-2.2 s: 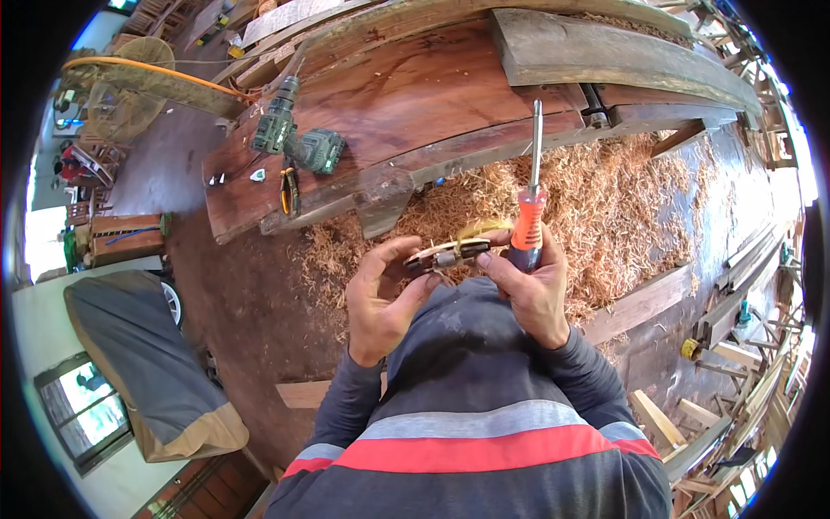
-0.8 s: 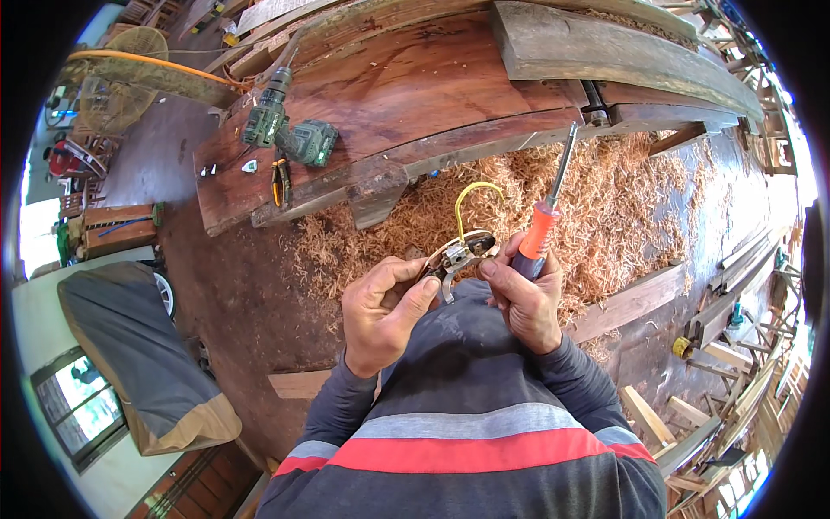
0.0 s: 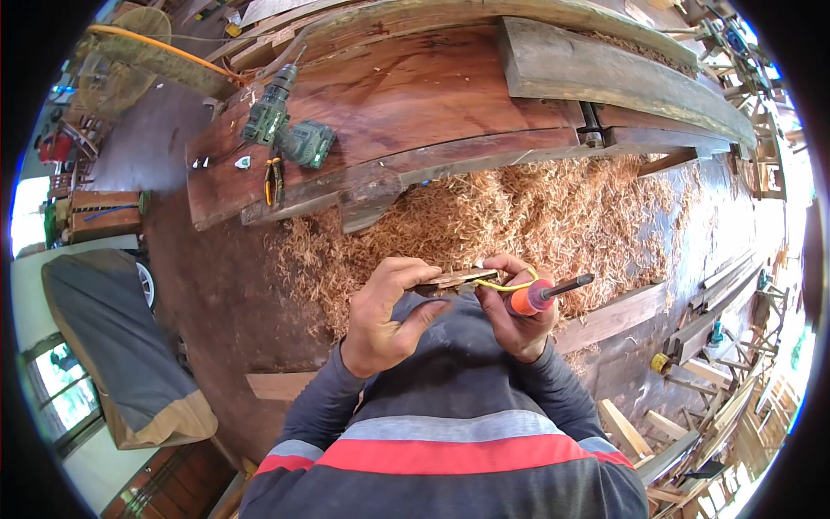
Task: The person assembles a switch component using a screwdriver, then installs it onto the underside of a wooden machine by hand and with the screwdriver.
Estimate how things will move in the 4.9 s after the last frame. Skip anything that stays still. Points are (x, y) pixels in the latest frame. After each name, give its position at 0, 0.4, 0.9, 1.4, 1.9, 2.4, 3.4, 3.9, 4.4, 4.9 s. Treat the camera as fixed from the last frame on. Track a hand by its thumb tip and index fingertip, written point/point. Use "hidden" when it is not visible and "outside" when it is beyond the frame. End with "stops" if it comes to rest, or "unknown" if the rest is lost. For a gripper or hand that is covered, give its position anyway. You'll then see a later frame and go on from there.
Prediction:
orange and dark blue screwdriver: (545, 293) (534, 314) (525, 257) (502, 298) (506, 309) (500, 313) (509, 320) (498, 328) (495, 321) (530, 277)
round switch assembly with yellow wire: (455, 280) (454, 281) (452, 270) (441, 236) (452, 237) (445, 242) (459, 248) (455, 265) (451, 255) (461, 242)
left hand: (442, 298)/(435, 273) (438, 295)/(432, 275) (441, 295)/(438, 267) (428, 246)/(431, 232) (443, 256)/(441, 234) (436, 262)/(432, 236) (450, 274)/(447, 245) (448, 284)/(448, 259) (441, 275)/(438, 248) (430, 254)/(448, 234)
right hand: (476, 293)/(502, 282) (474, 295)/(504, 288) (474, 284)/(498, 259) (513, 334)/(529, 303) (513, 340)/(536, 312) (511, 345)/(521, 319) (521, 346)/(529, 320) (529, 335)/(506, 334) (510, 350)/(507, 329) (517, 309)/(513, 288)

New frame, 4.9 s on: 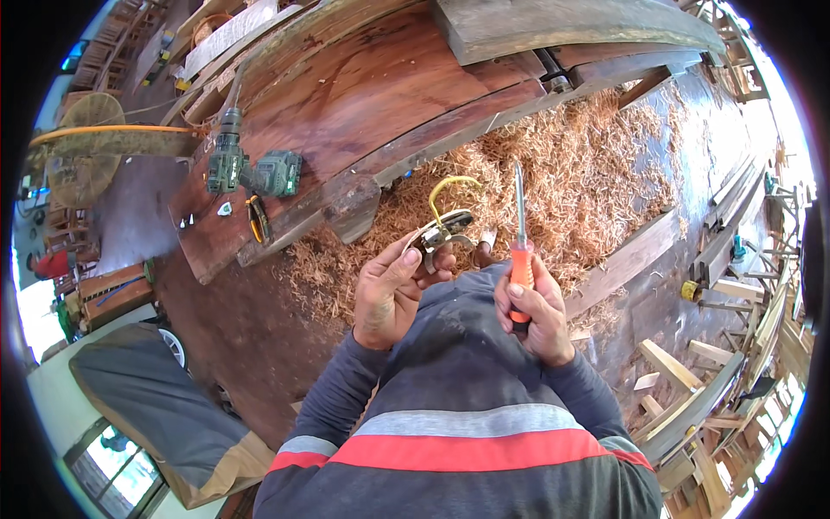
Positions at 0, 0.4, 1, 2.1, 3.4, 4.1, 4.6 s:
orange and dark blue screwdriver: (521, 249) (553, 240) (556, 200) (534, 246) (525, 289) stops
round switch assembly with yellow wire: (441, 232) (444, 238) (492, 314) (488, 306) (470, 324) stops
left hand: (411, 253)/(427, 227) (434, 267)/(431, 229) (487, 340)/(489, 314) (484, 289)/(488, 291) (481, 345)/(465, 294) (480, 340)/(468, 294) (477, 343)/(465, 302)
right hand: (514, 287)/(508, 265) (546, 265)/(530, 264) (564, 197)/(545, 212) (514, 256)/(506, 250) (495, 314)/(492, 313) (497, 307)/(489, 305) (495, 311)/(487, 308)

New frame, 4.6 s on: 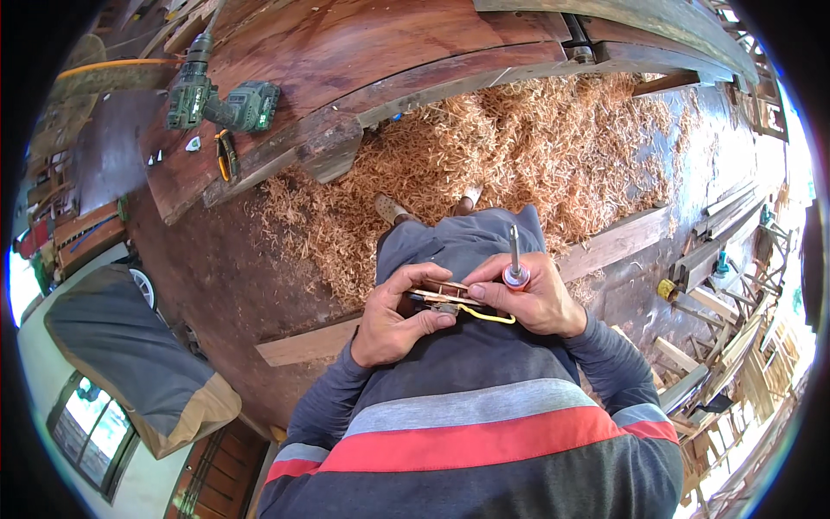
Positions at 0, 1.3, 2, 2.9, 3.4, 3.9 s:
orange and dark blue screwdriver: (515, 272) (486, 272) (478, 259) (474, 176) (538, 277) (524, 278)
round switch assembly with yellow wire: (444, 297) (436, 291) (432, 288) (447, 286) (369, 213) (398, 256)
left hand: (451, 323)/(442, 274) (443, 308)/(431, 275) (443, 311)/(427, 272) (429, 288)/(462, 255) (343, 207)/(387, 164) (357, 257)/(423, 201)
right hand: (477, 291)/(467, 286) (461, 302)/(458, 280) (464, 295)/(457, 274) (465, 223)/(453, 207) (550, 300)/(538, 242) (547, 296)/(554, 271)

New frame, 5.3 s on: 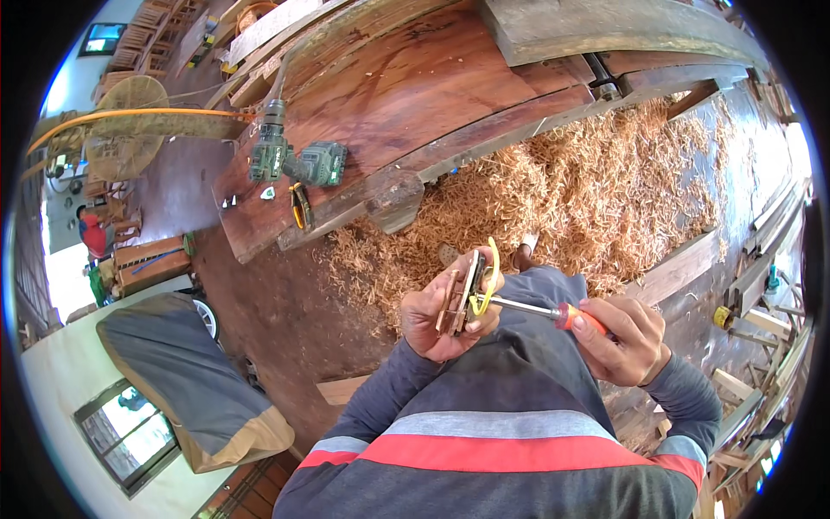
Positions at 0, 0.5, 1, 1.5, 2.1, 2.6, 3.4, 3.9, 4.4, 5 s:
orange and dark blue screwdriver: (560, 315) (553, 326) (548, 332) (541, 342) (534, 352) (541, 357) (548, 367) (543, 358) (544, 348) (549, 363)
round switch assembly with yellow wire: (463, 295) (461, 301) (455, 311) (450, 320) (450, 327) (469, 342) (478, 355) (469, 347) (465, 345) (475, 355)
left hand: (429, 291)/(487, 249) (431, 300)/(492, 262) (425, 308)/(485, 270) (422, 316)/(480, 283) (418, 329)/(474, 294) (451, 347)/(482, 322) (465, 360)/(469, 356) (458, 352)/(458, 353) (457, 349)/(457, 352) (465, 361)/(464, 363)
right hand: (581, 328)/(576, 313) (573, 344)/(574, 320) (570, 347)/(569, 325) (559, 360)/(562, 337) (556, 372)/(553, 347) (564, 370)/(554, 346) (570, 376)/(565, 357) (569, 364)/(563, 345) (573, 356)/(557, 334) (575, 374)/(562, 352)

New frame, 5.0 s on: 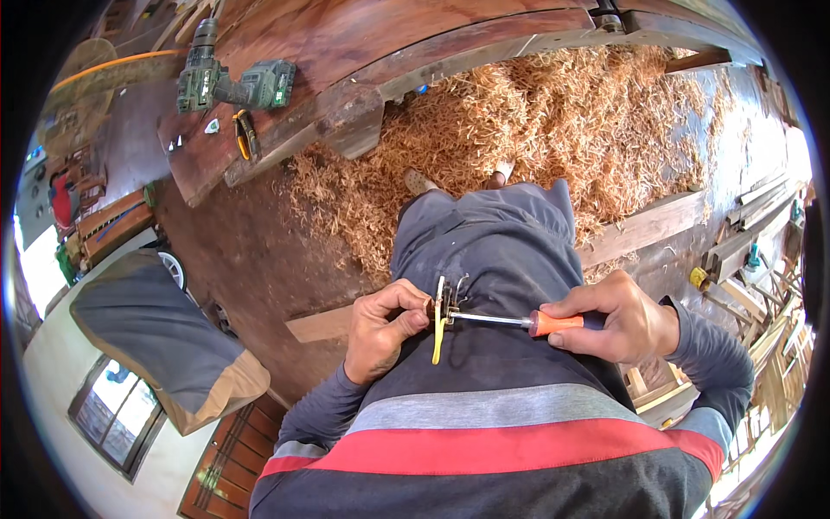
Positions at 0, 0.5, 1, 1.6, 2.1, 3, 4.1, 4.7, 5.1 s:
orange and dark blue screwdriver: (533, 323) (536, 330) (536, 325) (537, 317) (552, 238) (536, 306) (548, 270) (518, 299) (521, 298)
round switch assembly with yellow wire: (441, 306) (451, 311) (453, 307) (453, 295) (440, 213) (439, 274) (433, 253) (434, 267) (435, 272)
left hand: (429, 314)/(427, 315) (435, 318)/(433, 318) (439, 316)/(435, 316) (440, 299)/(433, 304) (421, 218)/(421, 222) (424, 282)/(415, 284) (411, 257)/(409, 265) (405, 260)/(418, 263) (408, 264)/(427, 264)
right hand: (564, 340)/(549, 311) (558, 342)/(547, 319) (557, 339)/(551, 313) (559, 329)/(549, 319) (577, 266)/(572, 231) (556, 333)/(552, 302) (579, 270)/(567, 277) (549, 317)/(539, 291) (555, 318)/(539, 297)

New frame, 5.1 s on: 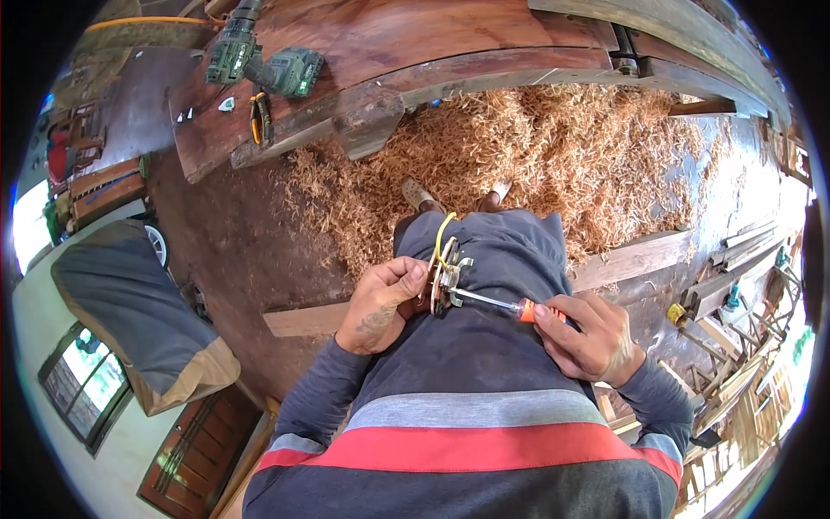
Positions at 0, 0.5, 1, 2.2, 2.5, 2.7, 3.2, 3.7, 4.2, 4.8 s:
orange and dark blue screwdriver: (521, 310) (526, 326) (523, 328) (521, 329) (519, 331) (518, 331) (519, 311) (531, 315) (541, 302) (546, 306)
round switch assembly with yellow wire: (442, 278) (445, 291) (445, 293) (441, 296) (438, 298) (438, 298) (439, 276) (449, 285) (451, 277) (456, 294)
left hand: (419, 267)/(435, 269) (427, 302)/(433, 292) (426, 304)/(433, 294) (425, 310)/(427, 305) (423, 312)/(423, 309) (421, 311)/(422, 307) (421, 287)/(430, 275) (432, 284)/(440, 280) (436, 292)/(444, 256) (432, 287)/(449, 270)
right hand: (549, 331)/(539, 309) (550, 341)/(541, 335) (552, 348)/(542, 333) (541, 345)/(534, 324) (538, 350)/(534, 327) (540, 350)/(535, 324) (543, 331)/(536, 300) (552, 330)/(542, 318) (568, 320)/(557, 303) (575, 330)/(560, 309)

